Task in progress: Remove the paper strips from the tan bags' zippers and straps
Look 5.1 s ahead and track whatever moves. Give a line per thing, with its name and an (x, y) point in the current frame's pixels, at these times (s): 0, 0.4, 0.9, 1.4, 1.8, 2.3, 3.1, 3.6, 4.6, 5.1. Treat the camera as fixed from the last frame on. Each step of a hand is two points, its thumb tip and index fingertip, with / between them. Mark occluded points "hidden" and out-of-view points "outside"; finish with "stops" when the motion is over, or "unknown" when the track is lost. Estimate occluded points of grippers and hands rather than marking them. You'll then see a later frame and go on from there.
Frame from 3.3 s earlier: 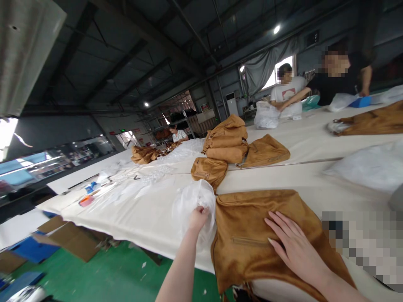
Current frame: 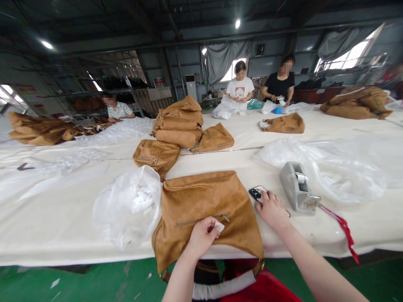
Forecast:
small white paper strip: (219, 226) (220, 226) (216, 232) (221, 220) (222, 218) (223, 222) (220, 223) (223, 222) hidden hidden
left hand: (218, 228)/(220, 230) (221, 228)/(221, 230) (217, 231)/(216, 228) (223, 222)/(225, 223) (222, 219)/(224, 220) (223, 221)/(224, 222) (222, 223)/(224, 227) (219, 234)/(221, 221) unknown
right hand: (260, 202)/(262, 192) (261, 201)/(263, 192) (229, 221)/(229, 222) (230, 221)/(229, 224) (230, 226)/(226, 226) (228, 222)/(228, 227) (223, 222)/(226, 233) (223, 223)/(227, 232) (296, 195)/(291, 197) (314, 193)/(313, 196)

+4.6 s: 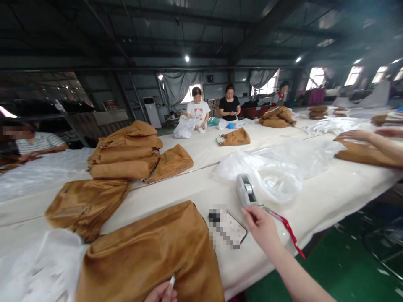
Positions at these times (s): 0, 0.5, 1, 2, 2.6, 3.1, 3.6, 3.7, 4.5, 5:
tan suede shoulder bag: hidden hidden (150, 274) (152, 270) (153, 269) (153, 270) (155, 267) (154, 267) (159, 259) (160, 261)
small white paper strip: hidden hidden (171, 287) (172, 288) (171, 289) (172, 293) (172, 291) (171, 295) (181, 275) (184, 267)
piece of clear tape: hidden (257, 204) (266, 218) (174, 287) (173, 288) (173, 292) hidden hidden hidden hidden
right hand: (243, 215)/(241, 217) (259, 205)/(260, 208) (262, 222)/(265, 225) (175, 292)/(176, 300) (173, 290)/(177, 301) (174, 292)/(182, 301) (172, 290)/outside (173, 292)/outside (187, 275)/(186, 279) (189, 268)/(190, 270)

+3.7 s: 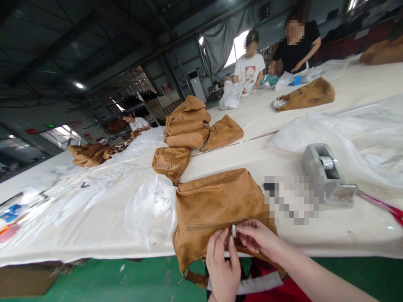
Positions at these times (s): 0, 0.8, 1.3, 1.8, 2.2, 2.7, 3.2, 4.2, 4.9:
tan suede shoulder bag: (219, 209) (221, 205) (221, 206) (217, 204) (219, 201) (222, 204) (220, 202) stops
small white paper strip: (234, 230) (240, 221) (242, 216) (240, 214) (239, 213) (240, 210) (237, 211) (237, 217) (237, 212)
left hand: (227, 242)/(229, 230) (234, 215)/(232, 215) (233, 216)/(235, 215) (232, 216)/(235, 216) (237, 214)/(234, 213) (235, 211)/(234, 210) (232, 209)/(233, 211) (233, 210)/(232, 212) (236, 214)/(235, 214)
right hand: (236, 229)/(242, 243) (245, 222)/(244, 224) (246, 218)/(246, 220) (243, 212)/(245, 213) (246, 215)/(246, 217) (247, 213)/(243, 211) (247, 218)/(240, 215) (241, 222)/(243, 220) (243, 210)/(244, 213)

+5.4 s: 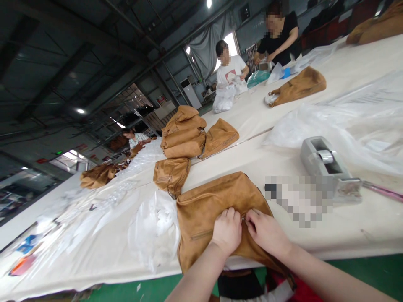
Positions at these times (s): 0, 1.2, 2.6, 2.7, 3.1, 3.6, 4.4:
tan suede shoulder bag: (222, 214) (218, 219) (219, 216) (218, 216) (220, 198) stops
left hand: (238, 222)/(237, 221) (206, 255)/(189, 241) (216, 238)/(203, 215) (216, 237)/(203, 215) (223, 219)/(209, 202) (222, 240)/(210, 202) (222, 239)/(205, 209)
right hand: (251, 221)/(249, 224) (237, 242)/(231, 231) (238, 219)/(237, 221) (240, 218)/(239, 221) (245, 197)/(243, 200) (220, 257)/(226, 255) (226, 254)/(230, 262)

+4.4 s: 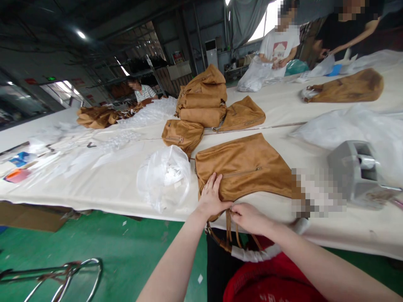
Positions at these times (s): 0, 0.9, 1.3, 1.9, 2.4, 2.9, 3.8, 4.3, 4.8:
tan suede shoulder bag: (239, 168) (240, 171) (244, 172) stops
left hand: (231, 204)/(221, 175) (227, 215)/(225, 202) (236, 220)/(233, 209) (239, 222)/(237, 217) (249, 217)/(238, 216) (248, 205)/(240, 211) (242, 215)/(240, 221) (238, 225)/(237, 225) (231, 222)/(233, 224)
right hand: (234, 216)/(235, 222) (242, 223)/(239, 225) (252, 228)/(248, 233) (256, 237)/(251, 239) (249, 233)/(247, 237) (244, 238)/(244, 240) (250, 239)/(252, 245) (251, 237)/(249, 245) (246, 224)/(244, 234)

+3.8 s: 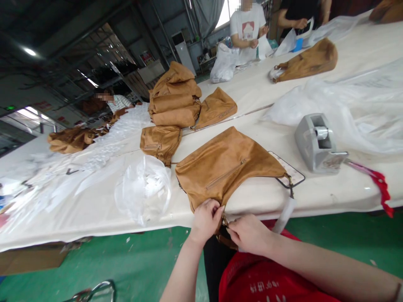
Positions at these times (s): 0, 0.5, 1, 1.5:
left hand: (220, 209)/(220, 214) (219, 219)/(219, 218) (213, 217)/(215, 218) (219, 214)/(218, 214)
right hand: (231, 229)/(234, 233) (233, 227)/(233, 233) (226, 216)/(226, 225) (228, 221)/(224, 221)

